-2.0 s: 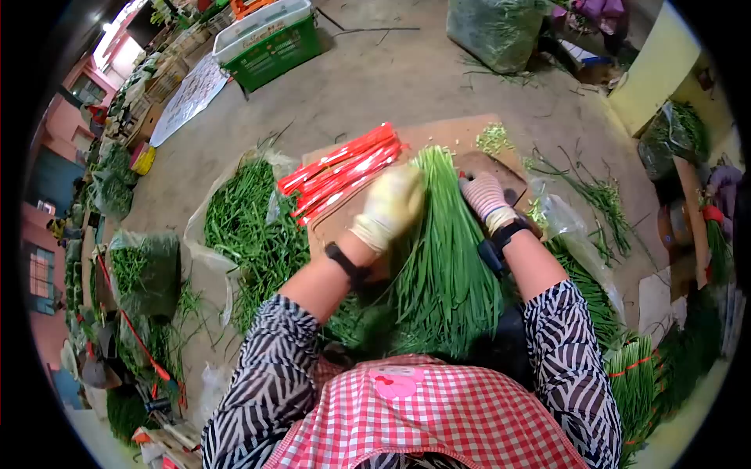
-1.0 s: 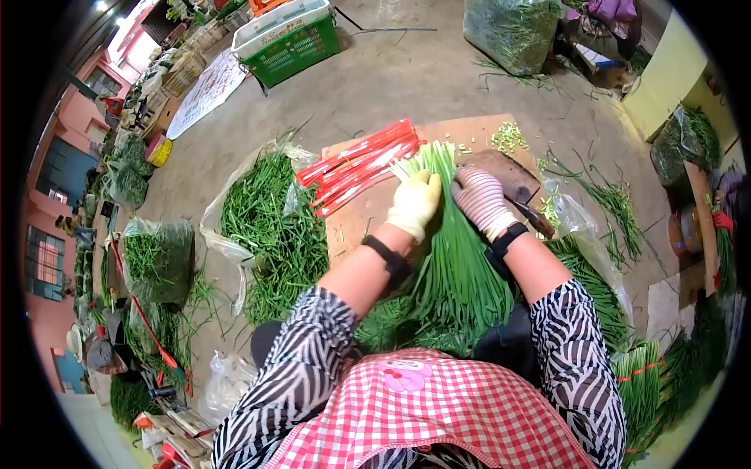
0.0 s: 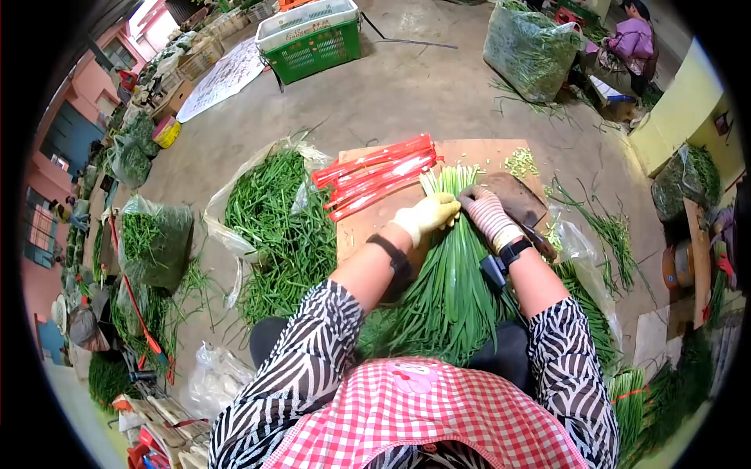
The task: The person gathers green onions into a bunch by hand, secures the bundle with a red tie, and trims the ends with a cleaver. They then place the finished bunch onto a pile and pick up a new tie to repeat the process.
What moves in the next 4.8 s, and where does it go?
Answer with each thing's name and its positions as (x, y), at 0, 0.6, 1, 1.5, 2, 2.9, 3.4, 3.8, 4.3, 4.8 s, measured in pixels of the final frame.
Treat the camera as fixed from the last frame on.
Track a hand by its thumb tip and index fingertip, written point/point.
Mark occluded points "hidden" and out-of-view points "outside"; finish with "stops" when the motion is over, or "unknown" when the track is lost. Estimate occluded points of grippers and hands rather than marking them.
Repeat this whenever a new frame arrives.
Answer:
left hand: (460, 206)/(458, 217) (474, 184)/(470, 209) (470, 202)/(464, 217) (454, 202)/(450, 218) (454, 202)/(455, 216) (457, 204)/(454, 209) (450, 210)/(449, 216) (463, 223)/(461, 220) (467, 209)/(465, 206) (467, 196)/(461, 196)
right hand: (459, 198)/(459, 196) (463, 203)/(465, 200) (467, 207)/(460, 202) (458, 200)/(460, 193) (462, 203)/(465, 203) (463, 202)/(466, 204) (463, 203)/(466, 206) (459, 200)/(459, 197) (478, 172)/(484, 177) (451, 207)/(451, 202)

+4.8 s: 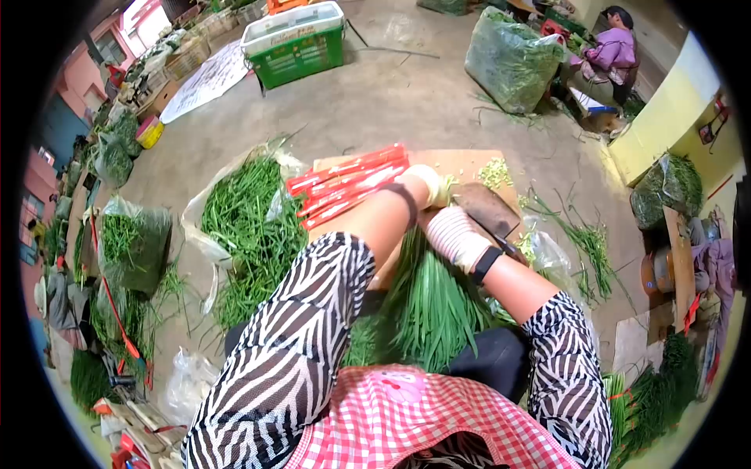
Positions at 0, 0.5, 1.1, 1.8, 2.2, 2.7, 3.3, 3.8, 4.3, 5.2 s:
bunch of green onions: (432, 276) (430, 273) (433, 276) (435, 273) (435, 270) (417, 264) (386, 259) (376, 254) stops
red tie: hidden hidden (417, 221) (436, 217) (436, 219) (430, 231) hidden hidden hidden hidden
cleaver: (490, 211) (490, 211) (490, 211) (490, 211) (490, 211) (498, 215) (501, 205) (490, 228) (470, 221) (509, 203)
left hand: (440, 206)/(435, 206) (425, 209)/(424, 210) (432, 213)/(445, 215) (434, 213)/(428, 212) (418, 218)/(411, 206) (445, 231)/(441, 200) (445, 273)/(437, 212) (450, 262)/(438, 223) (450, 259)/(438, 225) (450, 268)/(440, 204)
right hand: (423, 217)/(424, 212) (437, 211)/(442, 214) (434, 225)/(437, 227) (446, 214)/(448, 217) (460, 200)/(459, 202) (487, 245)/(486, 222) (520, 241)/(520, 228) (508, 270)/(514, 268) (486, 262)/(492, 265) (517, 243)/(520, 233)

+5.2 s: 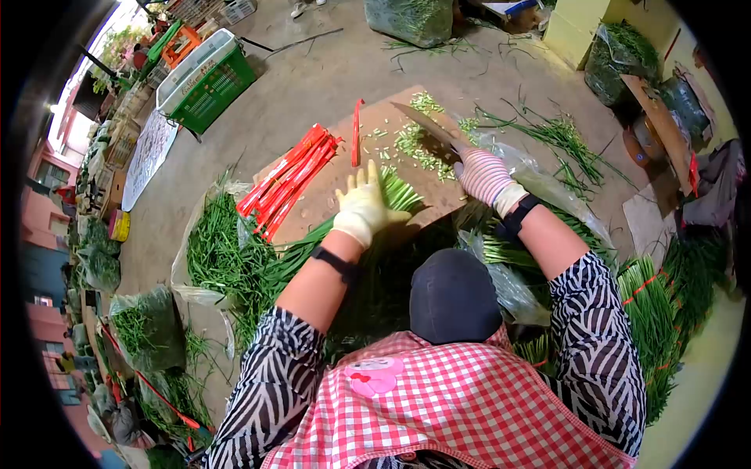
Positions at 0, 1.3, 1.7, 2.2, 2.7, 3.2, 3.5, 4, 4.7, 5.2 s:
bunch of green onions: (329, 234) (284, 312) (286, 313) (293, 311) (296, 312) (295, 310) (292, 294) (325, 285) (293, 255) (301, 254)
red tie: hidden (249, 314) (248, 315) (268, 314) (278, 316) (261, 308) (228, 284) (245, 243) (232, 262) (199, 270)
cleaver: (432, 129) (433, 152) stops
left hand: (402, 218)/(365, 162) (243, 332)/(219, 268) (240, 333)/(229, 274) (268, 325)/(238, 264) (277, 327)/(249, 268) (252, 323)/(245, 267) (212, 310)/(227, 262) (224, 274)/(263, 235) (240, 275)/(229, 246) (198, 283)/(228, 240)
right hand: (460, 164)/(461, 154) (415, 172)/(438, 161) (272, 299)/(285, 272) (244, 301)/(255, 279) (239, 291)/(254, 269) unknown

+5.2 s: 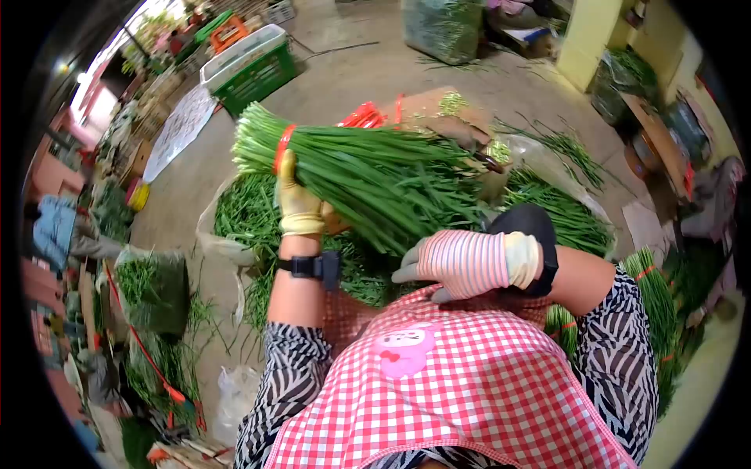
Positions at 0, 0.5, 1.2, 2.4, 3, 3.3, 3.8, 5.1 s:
bunch of green onions: (358, 174) (415, 125) (661, 340) (648, 320) hidden hidden hidden hidden
red tie: (283, 148) (476, 76) (684, 343) hidden hidden hidden hidden hidden
red tie: (398, 110) (398, 110) (398, 110) (398, 110) (393, 111) (403, 111) (401, 108) (388, 169)
left hand: (284, 151)/(312, 135) (442, 85)/(439, 71) (559, 258)/(582, 224) (396, 216)/(399, 218) (357, 206)/(341, 184) (381, 260)/(394, 246) (384, 179)/(379, 149) (394, 192)/(380, 166)
right hand: (434, 299)/(404, 278) (484, 206)/(504, 123) (658, 348)/(656, 335) (627, 197)/(627, 186) (398, 124)/(394, 121) (405, 108)/(405, 107) (422, 89)/(422, 96) (429, 202)/(412, 203)

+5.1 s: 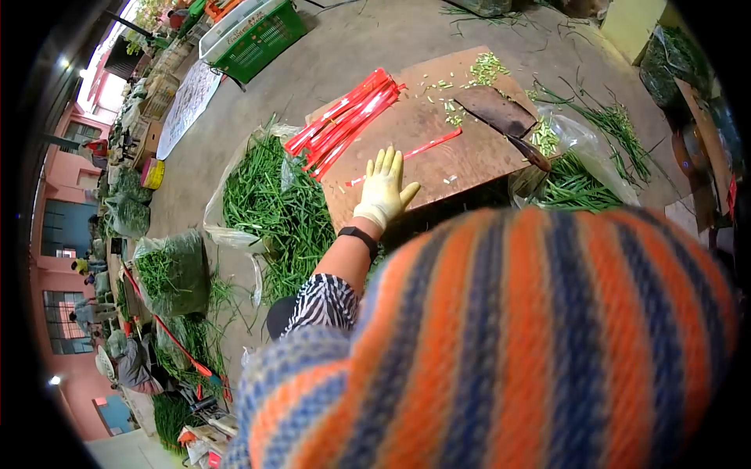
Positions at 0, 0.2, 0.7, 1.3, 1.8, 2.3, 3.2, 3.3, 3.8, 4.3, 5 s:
bunch of green onions: hidden hidden hidden hidden hidden (581, 230) (589, 225) (589, 218) (555, 211) (562, 211) (651, 222)
pile of green leaf scraps: (440, 259) (440, 259) (440, 259) (440, 259) (440, 259) (440, 259) (440, 259) (440, 259) (428, 267) (423, 273) (323, 273)
left hand: (415, 186)/(397, 152) (416, 185)/(397, 152) (417, 184)/(398, 154) (413, 186)/(399, 152) (409, 187)/(400, 152) (411, 187)/(399, 152) (425, 247)/(431, 232) (426, 268)/(434, 255) (419, 312)/(435, 308) (408, 273)/(418, 268) (308, 286)/(306, 278)
right hand: (434, 340)/(411, 331) (431, 360)/(411, 352) (397, 357)/(382, 350) (633, 216)/(631, 208) (543, 216)/(551, 189) (534, 215)/(537, 207) (575, 184)/(575, 174) (576, 183)/(577, 172) (546, 191)/(556, 183) (557, 188)/(562, 179) (703, 178)/(696, 165)

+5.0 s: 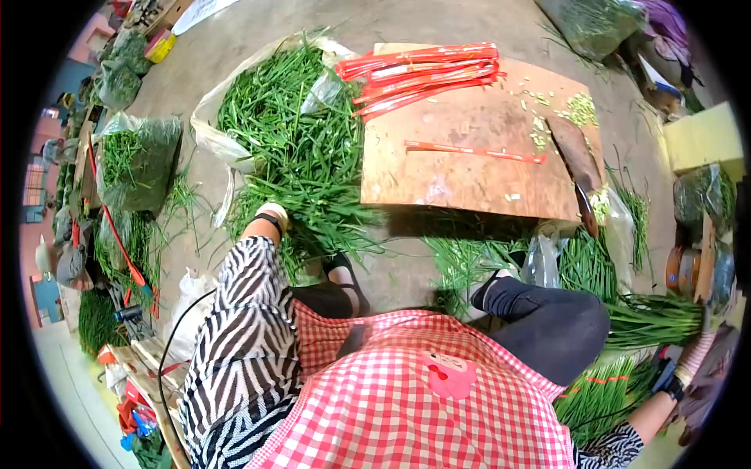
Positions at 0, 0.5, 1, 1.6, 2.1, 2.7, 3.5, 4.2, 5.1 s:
bunch of green onions: (651, 320) (699, 320) (550, 329) (412, 300) (464, 313) (379, 282) (418, 250) (421, 227) (399, 231)
pile of green leaf scraps: (307, 223) (263, 249) stops
left hand: (285, 232)/(283, 221) (355, 199)/(374, 153) (599, 319)/(621, 205) (387, 243)/(412, 238) (430, 267)/(447, 292) (358, 232)/(378, 235) (418, 293)/(447, 267) (403, 311)/(429, 277) (381, 317)/(408, 279)

